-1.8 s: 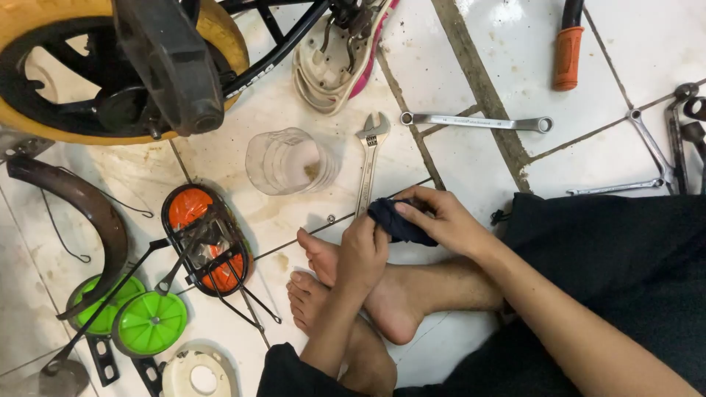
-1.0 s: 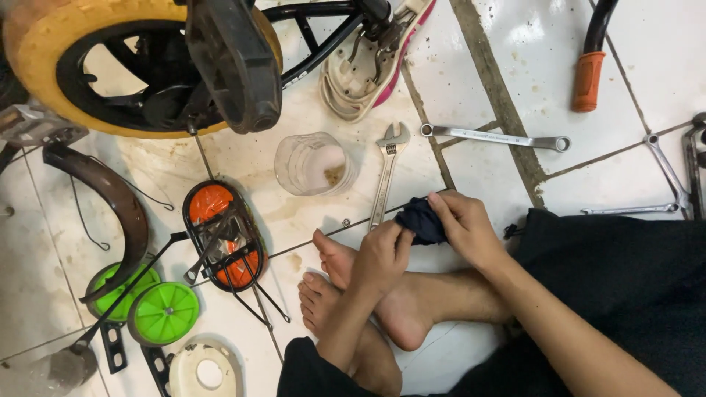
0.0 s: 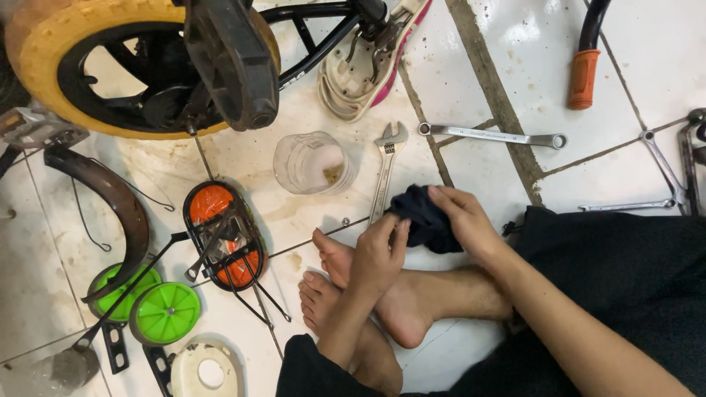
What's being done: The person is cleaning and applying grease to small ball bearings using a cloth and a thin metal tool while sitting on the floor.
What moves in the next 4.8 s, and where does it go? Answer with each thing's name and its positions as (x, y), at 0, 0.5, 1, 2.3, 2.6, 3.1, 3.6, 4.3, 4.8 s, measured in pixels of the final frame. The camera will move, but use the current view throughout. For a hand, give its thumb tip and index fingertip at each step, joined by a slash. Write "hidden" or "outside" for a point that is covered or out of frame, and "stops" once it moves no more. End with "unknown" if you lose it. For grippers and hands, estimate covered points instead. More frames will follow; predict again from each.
dark navy cloth: (426, 218) (428, 207) (422, 208) (415, 212) (413, 212) (416, 208) (431, 193) (411, 215) (413, 217)
small metal bolt: hidden (410, 215) (405, 214) (394, 217) (395, 215) (393, 209) (410, 215) (400, 227) (391, 228)
left hand: (405, 220)/(404, 234) (402, 220)/(404, 228) (400, 218)/(398, 228) (400, 215)/(400, 217) (403, 216)/(398, 213) (398, 214)/(392, 212) (403, 217)/(400, 214) (408, 231)/(397, 224) (399, 231)/(387, 224)
right hand: (430, 190)/(420, 200) (446, 184)/(438, 183) (443, 195)/(427, 182) (419, 214)/(409, 197) (416, 220)/(413, 202) (418, 209)/(418, 195) (452, 180)/(439, 175) (411, 224)/(407, 214) (410, 221)/(408, 215)

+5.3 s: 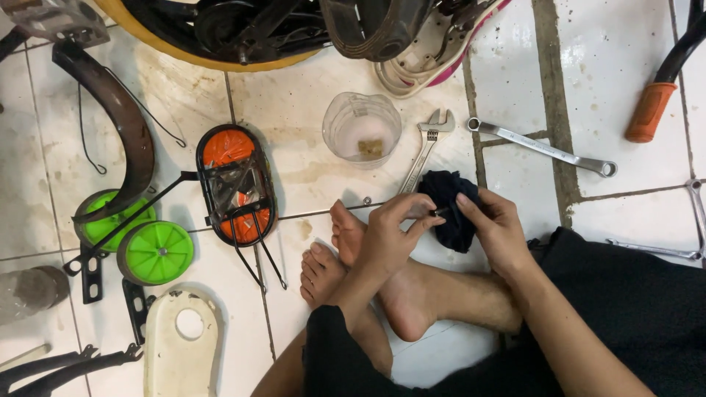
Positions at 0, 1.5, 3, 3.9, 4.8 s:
dark navy cloth: (450, 207) (455, 201) (457, 198) (466, 192) (448, 203)
small metal bolt: (439, 212) (443, 203) (432, 197) (442, 203) (435, 208)
left hand: (437, 214)/(434, 205) (439, 200)/(438, 203) (425, 197)/(427, 188) (439, 209)/(439, 193) (433, 207)/(438, 197)
right hand: (461, 198)/(454, 197) (453, 203)/(455, 191) (466, 190)/(460, 180) (489, 200)/(476, 186) (455, 207)/(453, 191)

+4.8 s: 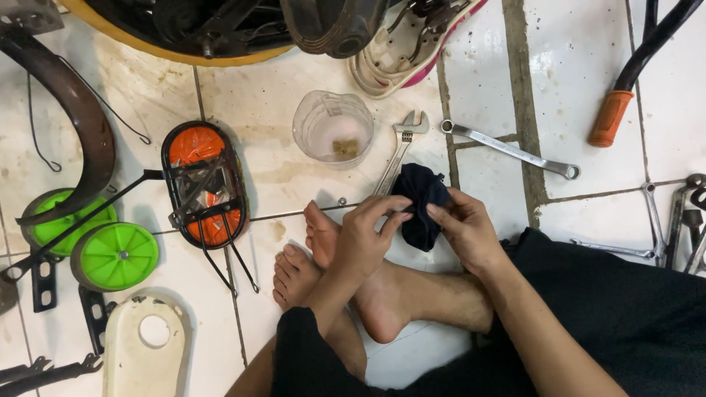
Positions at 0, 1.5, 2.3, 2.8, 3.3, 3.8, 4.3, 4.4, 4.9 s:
dark navy cloth: (420, 204) (418, 214) (408, 214) (425, 204) (418, 203) (432, 198) (412, 194) (414, 197) (435, 194)
small metal bolt: (406, 210) (404, 212) (384, 211) (405, 193) (405, 199) (395, 207) (401, 205) (403, 204) (409, 202)
left hand: (403, 209)/(409, 198) (400, 212)/(407, 203) (317, 183)/(395, 164) (311, 183)/(400, 173) (411, 207)/(407, 191) (392, 198)/(395, 194) (408, 211)/(407, 213) (408, 208)/(408, 216) (396, 206)/(400, 199)
right hand: (427, 208)/(426, 192) (418, 211)/(426, 214) (399, 227)/(419, 222) (416, 206)/(435, 210) (425, 201)/(427, 211) (460, 181)/(442, 178) (414, 211)/(412, 197) (416, 213)/(418, 203) (448, 189)/(444, 179)

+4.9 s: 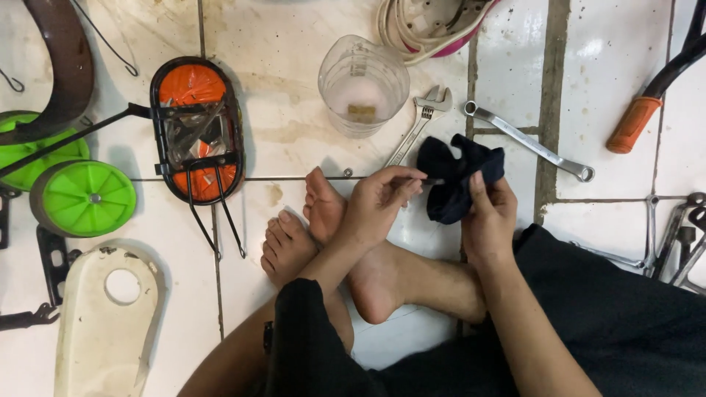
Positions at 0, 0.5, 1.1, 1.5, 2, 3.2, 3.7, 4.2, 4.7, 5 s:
dark navy cloth: (458, 176) (436, 185) (434, 181) (437, 183) (459, 170) (437, 175) (442, 176) (445, 175) stops
right hand: (473, 173)/(470, 162) (438, 187)/(438, 183) (435, 186)/(438, 179) (441, 181)/(440, 177) (465, 183)/(463, 174) (448, 183)/(440, 183) (455, 180)/(447, 173) (460, 178)/(453, 169) (469, 171)/(459, 160) (470, 171)/(457, 160)

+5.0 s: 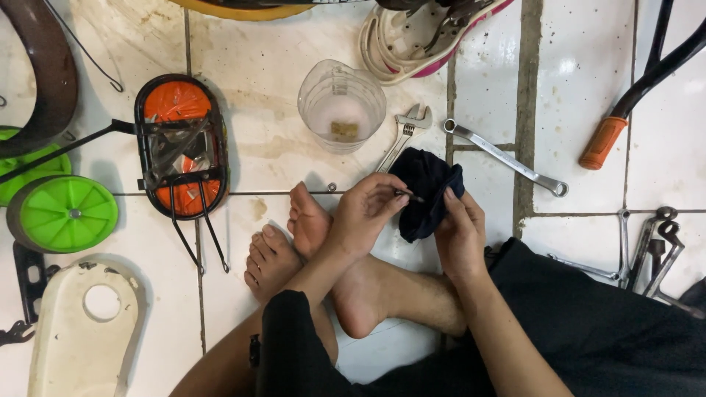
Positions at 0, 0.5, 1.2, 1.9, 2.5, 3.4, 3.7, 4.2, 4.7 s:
left hand: (407, 196)/(406, 186) (409, 198)/(406, 188) (409, 205)/(406, 196) (408, 208)/(401, 198) (414, 210)/(407, 188) (407, 208)/(406, 191) (406, 204)/(405, 190) (405, 202)/(403, 192) (398, 196)/(400, 184)
right hand: (447, 188)/(435, 178) (451, 189)/(440, 179) (447, 189)/(435, 179) (438, 196)/(430, 185) (425, 199)/(428, 185) (423, 199)/(427, 190) (426, 196)/(426, 187) stops

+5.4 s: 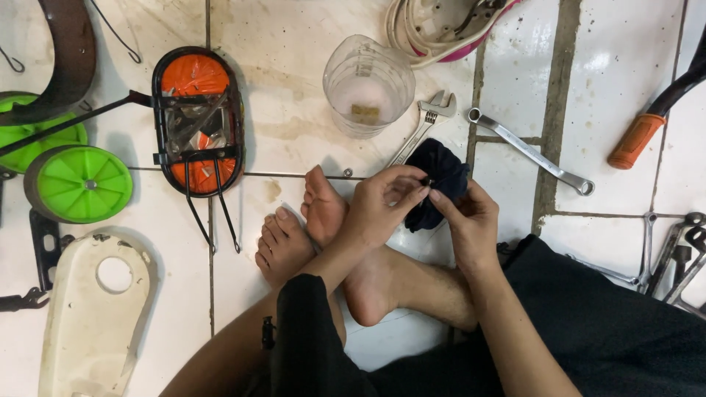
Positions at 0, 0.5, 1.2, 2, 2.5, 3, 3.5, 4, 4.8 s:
dark navy cloth: (437, 181) (444, 179) (442, 179) (438, 179) (438, 179) (439, 180) (445, 180) (456, 184) (470, 189)
small metal bolt: (427, 183) (425, 186) (426, 192) (418, 195) (419, 192) (422, 191) (429, 191) (447, 193) hidden
left hand: (427, 189)/(424, 175) (423, 190)/(423, 174) (423, 195)/(409, 192) (422, 200)/(410, 191) (422, 193)/(409, 192) (422, 189)/(410, 186) (429, 188)/(421, 184) (436, 198)/(443, 190) (451, 198)/(447, 156)
right hand: (429, 191)/(438, 177) (456, 178)/(453, 174) (450, 181)/(448, 173) (440, 189)/(443, 181) (439, 189)/(442, 178) (441, 187)/(444, 180) (450, 187)/(451, 178) (462, 186)/(466, 177) (477, 194)/(476, 193)

